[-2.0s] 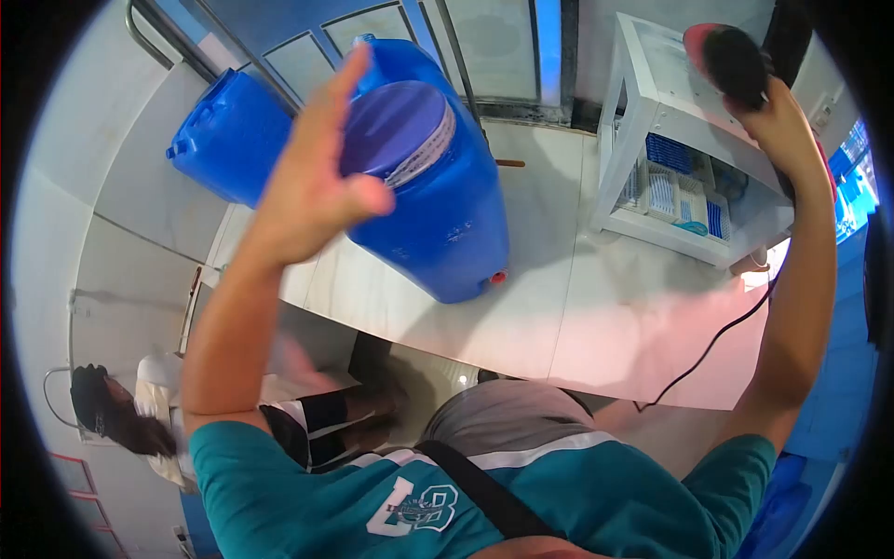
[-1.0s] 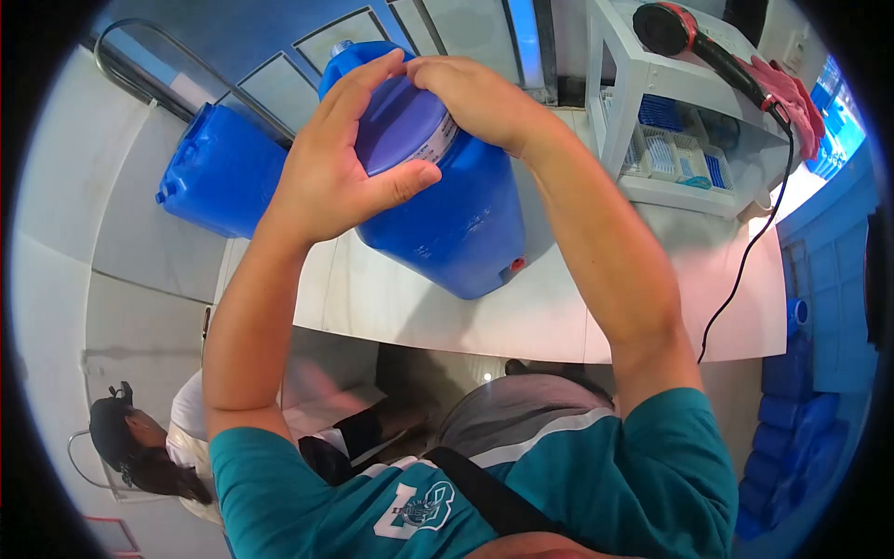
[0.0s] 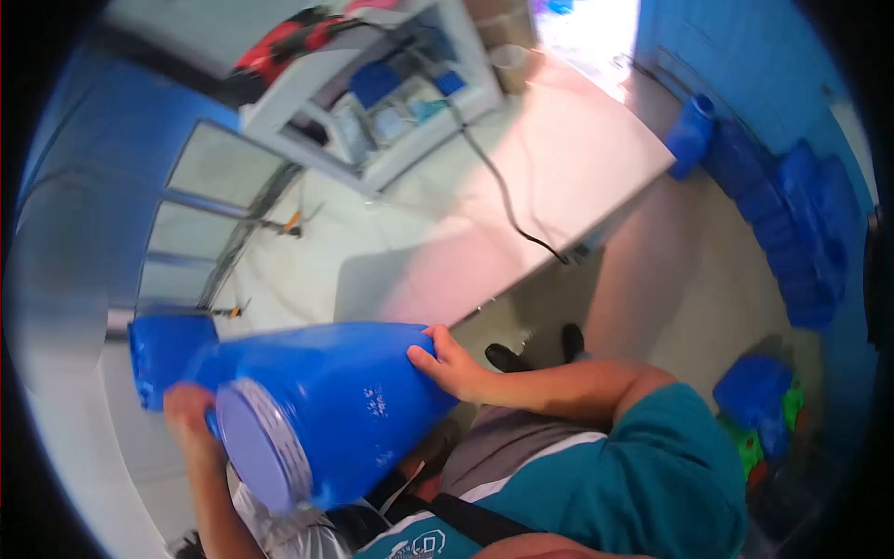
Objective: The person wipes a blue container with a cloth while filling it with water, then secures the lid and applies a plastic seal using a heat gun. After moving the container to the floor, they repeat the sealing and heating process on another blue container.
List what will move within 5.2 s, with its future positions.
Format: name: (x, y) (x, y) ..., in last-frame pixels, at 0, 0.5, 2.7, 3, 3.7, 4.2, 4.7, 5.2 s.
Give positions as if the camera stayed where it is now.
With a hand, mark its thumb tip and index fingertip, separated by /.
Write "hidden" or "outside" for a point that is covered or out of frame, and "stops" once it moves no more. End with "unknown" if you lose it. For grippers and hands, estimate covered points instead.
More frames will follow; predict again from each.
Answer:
blue container with purple lid: (335, 405) (516, 393) (707, 182) stops
left hand: (222, 399)/(209, 406) (482, 434)/(474, 412) (367, 12)/outside unknown
right hand: (407, 351)/(421, 337) (566, 342)/(567, 328) (691, 333)/(693, 335) unknown

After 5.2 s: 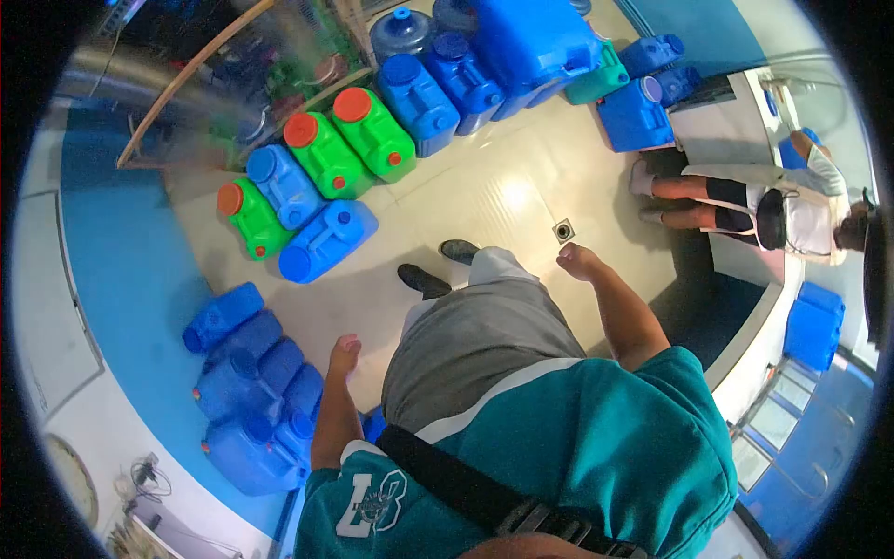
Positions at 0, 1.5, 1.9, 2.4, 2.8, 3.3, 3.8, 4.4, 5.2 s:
blue container with yellow tie: (538, 39) (543, 32) (561, 40) (635, 508) (721, 521) (749, 454) (773, 427) (766, 416) (767, 411)
round blue lid: hidden (525, 91) outside outside outside (803, 441) (796, 403) (793, 425) (793, 425)
left hand: (360, 341)/(355, 333) (495, 370)/(482, 371) (563, 372)/(550, 368) (647, 424)/(636, 430) (700, 471)/(695, 475) (755, 360)/(754, 365) (730, 387)/(732, 381) (727, 404)/(732, 404) (717, 481)/(713, 481)
right hand: (557, 261)/(561, 256) (567, 74)/(562, 68) outside/(549, 1) (623, 536)/(601, 514) (689, 558)/outside (755, 508)/(758, 505) (781, 465)/(786, 464) (678, 489)/(673, 493) (714, 487)/(712, 491)

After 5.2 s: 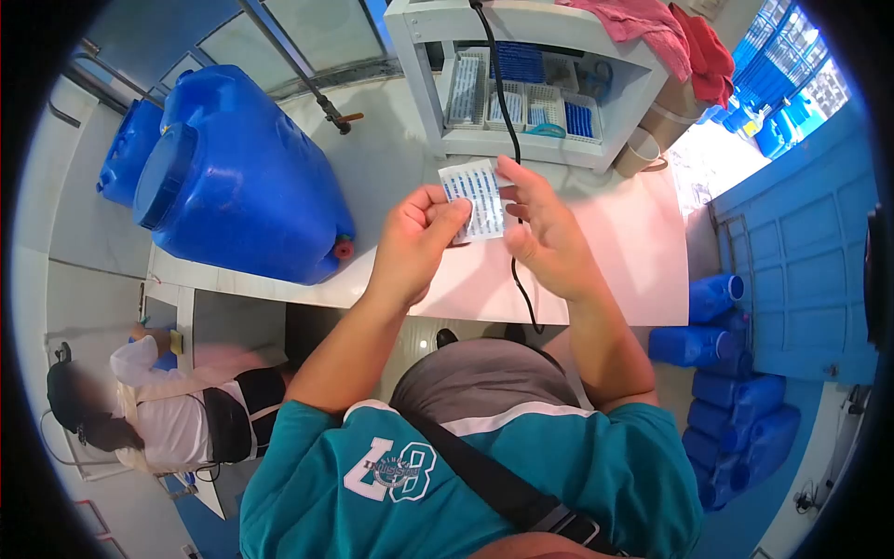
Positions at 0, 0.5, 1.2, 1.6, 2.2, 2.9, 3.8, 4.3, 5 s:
red and black heat gun: outside outside outside outside (571, 153) (427, 249) (453, 235) (578, 12) outside
blue container with yellow tie: (249, 184) (249, 184) (249, 184) (249, 184) (249, 184) (249, 184) (249, 184) (249, 184) (268, 181)
round blue lid: (163, 176) (163, 176) (163, 176) (163, 176) (163, 176) (163, 176) (163, 176) (163, 176) (196, 167)
printed plastic seal sleeve: (472, 201) (445, 245) (326, 255) (330, 275) (342, 252) (341, 254) (341, 252) (331, 256) (331, 256)
left hand: (463, 204)/(470, 200) (423, 216)/(424, 209) (325, 264)/(325, 264) (335, 279)/(331, 284) (353, 258)/(342, 259) (357, 254)/(333, 250) (358, 263)/(338, 261) (239, 287)/(237, 291) (160, 104)/(180, 100)
right hand: (492, 223)/(491, 183) (473, 245)/(470, 230) (424, 16)/outside outside (576, 238)/(544, 187) (443, 293)/(439, 278) (463, 273)/(447, 260) (563, 63)/(521, 49) outside

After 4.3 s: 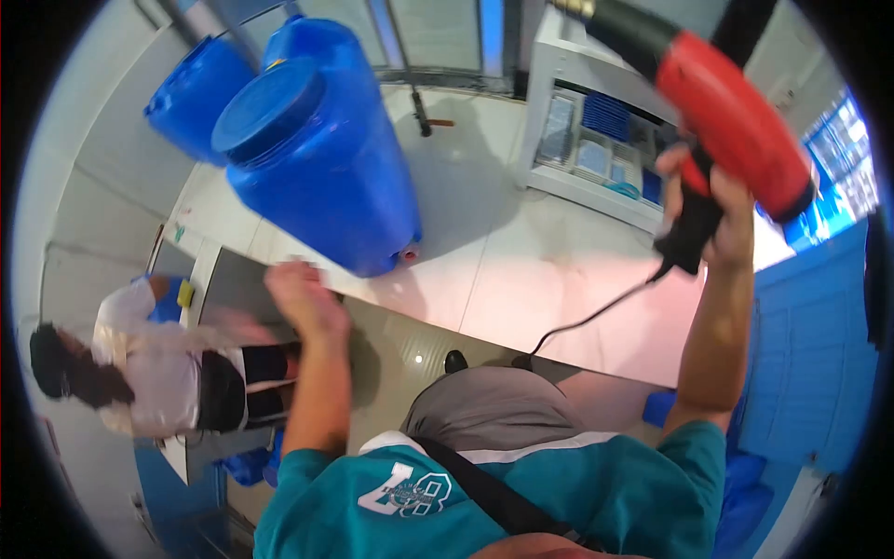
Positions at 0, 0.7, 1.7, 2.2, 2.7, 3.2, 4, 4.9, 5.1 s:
red and black heat gun: (712, 112) (650, 51) stops
blue container with yellow tie: (324, 161) (346, 158) (436, 229) (319, 141) (342, 136) (351, 166) (335, 140) (363, 144) (343, 146)
round blue lid: (268, 109) (304, 117) (553, 239) (592, 246) (601, 249) (531, 233) (553, 207) (544, 255) (544, 255)
left hand: (299, 261)/(293, 265) (276, 33)/(296, 39) (569, 284)/(575, 266) (456, 206)/(461, 192) (297, 31)/(303, 43) (299, 39)/(288, 62) (252, 87)/(246, 73) (286, 52)/(288, 42) (269, 55)/(250, 17)
right hand: (716, 166)/(673, 132) (650, 40)/(656, 5) (581, 230)/(573, 222) (569, 252)/(620, 211) (633, 251)/(603, 227) (550, 236)/(532, 220) (550, 244)/(562, 193) (628, 169)/(629, 165) (629, 167)/(633, 161)

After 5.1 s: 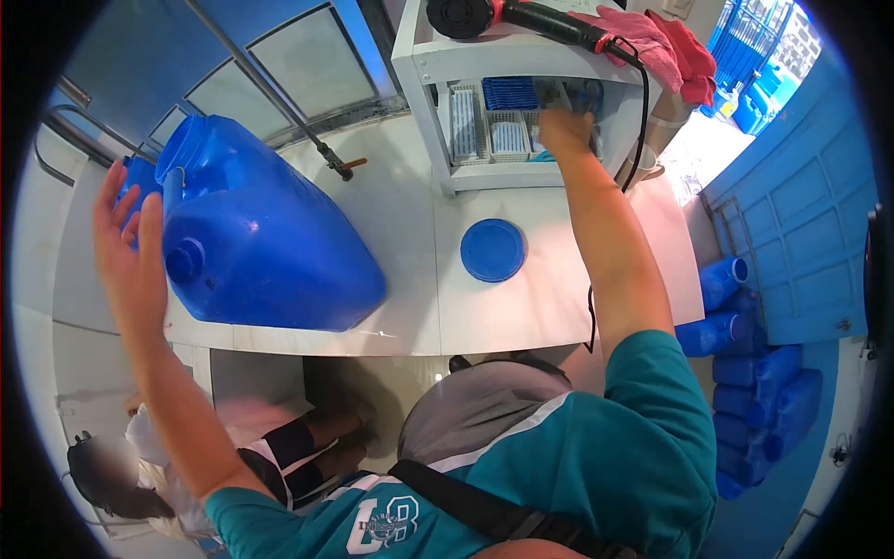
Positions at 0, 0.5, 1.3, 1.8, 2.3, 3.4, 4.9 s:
red and black heat gun: (500, 14) (500, 14) (500, 14) (500, 14) (476, 5) (483, 119) (460, 159)
printed plastic seal sleeve: hidden (437, 225) (464, 223) (404, 239) (162, 286) (187, 261) (184, 259)
left hand: (153, 201)/(127, 170) (433, 217)/(440, 203) (451, 240)/(436, 221) (390, 247)/(386, 230) (151, 300)/(148, 291) (191, 283)/(173, 213) (189, 273)/(162, 245)
right hand: (547, 131)/(550, 124) (454, 229)/(439, 200) (474, 224)/(475, 230) (427, 232)/(432, 217) (504, 23)/(516, 7) (541, 213)/(495, 152) (496, 242)/(447, 196)

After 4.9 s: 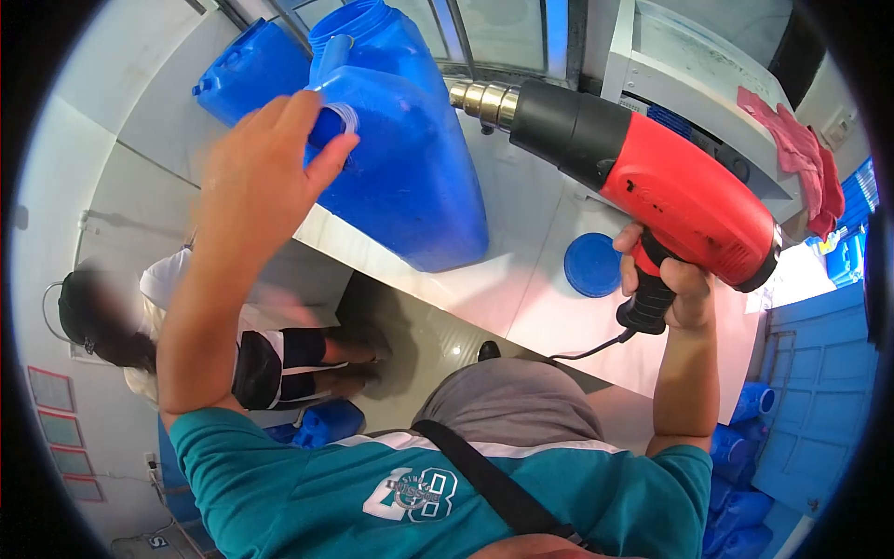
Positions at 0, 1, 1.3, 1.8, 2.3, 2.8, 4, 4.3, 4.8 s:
red and black heat gun: (664, 182) (700, 54) (713, 63) (713, 63) (713, 63) (713, 63) (713, 63) (729, 68) (796, 115)
blue container with yellow tie: (405, 154) (383, 140) (389, 160) (382, 159) (397, 117) (403, 111) (474, 113) stops
printed plastic seal sleeve: hidden hidden (489, 234) (466, 258) (458, 216) (467, 220) hidden hidden hidden
printed plastic seal sleeve: (337, 122) (273, 147) hidden hidden hidden hidden hidden hidden hidden
left hand: (335, 139)/(317, 94) (323, 66)/(318, 66) (302, 84)/(314, 55) (405, 278)/(341, 211) (415, 213)/(368, 169) (417, 215)/(377, 173) (774, 260)/(796, 223) (805, 207)/(800, 166) unknown
right hand: (669, 271)/(633, 206) (722, 87)/(731, 67) (725, 28)/(738, 1) (514, 162)/(514, 151) (495, 77)/(480, 83) (470, 137)/(472, 121) unknown

